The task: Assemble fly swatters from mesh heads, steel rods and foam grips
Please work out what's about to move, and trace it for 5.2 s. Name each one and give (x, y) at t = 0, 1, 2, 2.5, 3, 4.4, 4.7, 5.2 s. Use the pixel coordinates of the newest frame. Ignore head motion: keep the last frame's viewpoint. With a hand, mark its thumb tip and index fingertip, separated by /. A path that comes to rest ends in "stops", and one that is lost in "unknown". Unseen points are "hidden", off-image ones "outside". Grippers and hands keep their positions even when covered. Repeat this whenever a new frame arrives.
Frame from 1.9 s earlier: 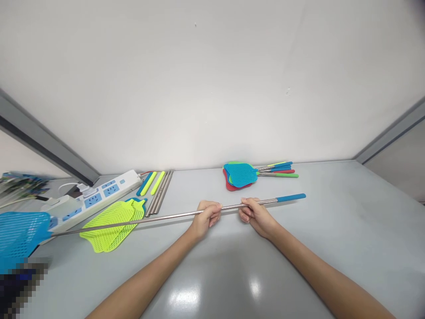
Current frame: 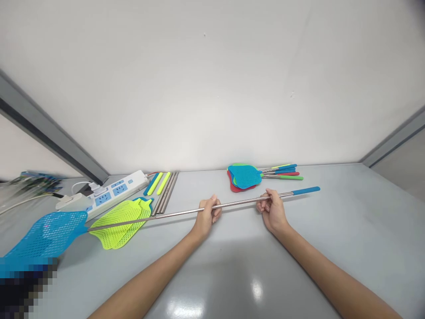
blue fly swatter with extended steel rod: (193, 211) (210, 208) (236, 207) (236, 200) (243, 199) (260, 204) (257, 205) (252, 212)
left hand: (217, 196)/(213, 217) (224, 198)/(222, 216) (216, 194)/(222, 211) (196, 191)/(208, 206) (202, 192)/(209, 207) (223, 201)/(227, 221) (225, 204)/(232, 225) (229, 208)/(229, 231)
right hand: (267, 190)/(269, 205) (250, 196)/(243, 198) (252, 193)/(244, 203) (260, 187)/(253, 197) (257, 188)/(253, 196) (254, 192)/(246, 203) (253, 195)/(251, 210) (247, 200)/(250, 215)

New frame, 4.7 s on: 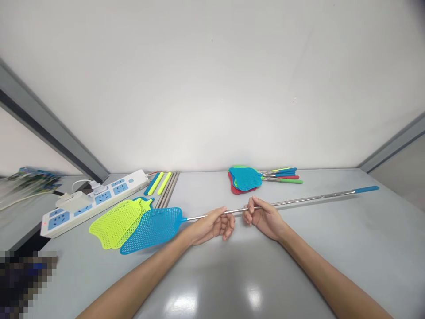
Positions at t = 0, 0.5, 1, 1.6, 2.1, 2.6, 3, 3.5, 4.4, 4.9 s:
blue fly swatter with extended steel rod: (259, 207) (255, 215) (257, 220) (256, 215) (264, 211) (267, 210) (267, 211) (268, 213) (271, 216) (269, 212)
left hand: (227, 206)/(234, 228) (231, 210)/(231, 233) (236, 216)/(226, 240) (231, 209)/(228, 232) (204, 196)/(209, 210) (213, 202)/(218, 220) (217, 205)/(220, 224) (220, 207)/(222, 227) (227, 211)/(227, 234) (227, 208)/(230, 229)
right hand: (255, 197)/(253, 212) (249, 203)/(252, 218) (246, 208)/(248, 225) (245, 204)/(246, 219) (255, 196)/(256, 214) (259, 196)/(259, 214) (260, 196)/(248, 209) (255, 199)/(244, 214) (250, 202)/(235, 219) (249, 200)/(237, 216)

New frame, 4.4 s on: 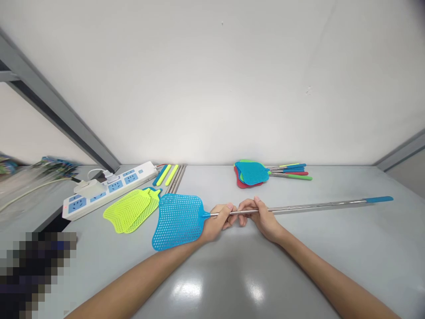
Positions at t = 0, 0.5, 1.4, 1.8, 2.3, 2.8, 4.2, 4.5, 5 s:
blue fly swatter with extended steel rod: (278, 209) (275, 206) (274, 204) (273, 204) (276, 206) (276, 204) (272, 202) (275, 205) (277, 209)
left hand: (232, 203)/(231, 225) (232, 200)/(234, 221) (232, 199)/(234, 218) (232, 200)/(234, 218) (231, 197)/(233, 215) (230, 195)/(233, 214) (230, 195)/(234, 212) (231, 195)/(236, 213) (240, 202)/(239, 226)
right hand: (256, 195)/(240, 211) (255, 193)/(242, 208) (252, 193)/(241, 206) (251, 194)/(241, 206) (249, 195)/(241, 207) (252, 192)/(244, 214) (253, 192)/(244, 210) (251, 194)/(242, 211) (249, 199)/(246, 225)

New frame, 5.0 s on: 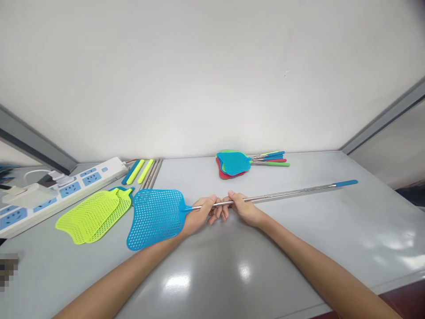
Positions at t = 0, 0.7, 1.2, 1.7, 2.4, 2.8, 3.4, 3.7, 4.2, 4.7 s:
left hand: (220, 195)/(220, 219) (215, 192)/(217, 213) (214, 194)/(216, 212) (214, 194)/(216, 215) (211, 191)/(216, 214) (211, 189)/(216, 213) (206, 189)/(215, 212) (205, 189)/(214, 210) (209, 191)/(211, 213) (213, 195)/(211, 214)
right hand: (229, 191)/(227, 218) (228, 190)/(224, 211) (229, 191)/(225, 211) (229, 191)/(226, 211) (228, 191)/(225, 211) (228, 191)/(226, 210) stops

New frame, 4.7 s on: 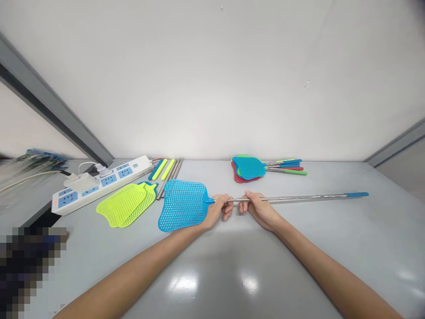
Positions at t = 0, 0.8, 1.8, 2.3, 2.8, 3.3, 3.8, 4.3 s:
left hand: (230, 195)/(228, 212) (230, 193)/(229, 214) (233, 194)/(232, 214) (225, 188)/(231, 206) (225, 189)/(233, 202) (225, 190)/(234, 201) (223, 188)/(233, 199) (226, 189)/(235, 201)

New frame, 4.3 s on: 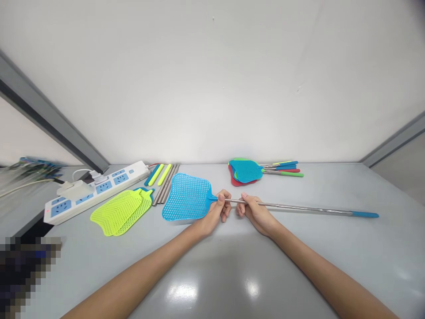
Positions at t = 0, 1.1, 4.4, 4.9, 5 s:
blue fly swatter with extended steel rod: (274, 206) (274, 205) (276, 217) stops
left hand: (223, 194)/(232, 206) (213, 192)/(225, 204) (230, 209)/(223, 238) (230, 203)/(225, 228) (226, 201)/(225, 225)
right hand: (244, 193)/(245, 214) (245, 192)/(244, 214) (239, 207)/(237, 245) (236, 203)/(236, 230) (236, 203)/(236, 226)

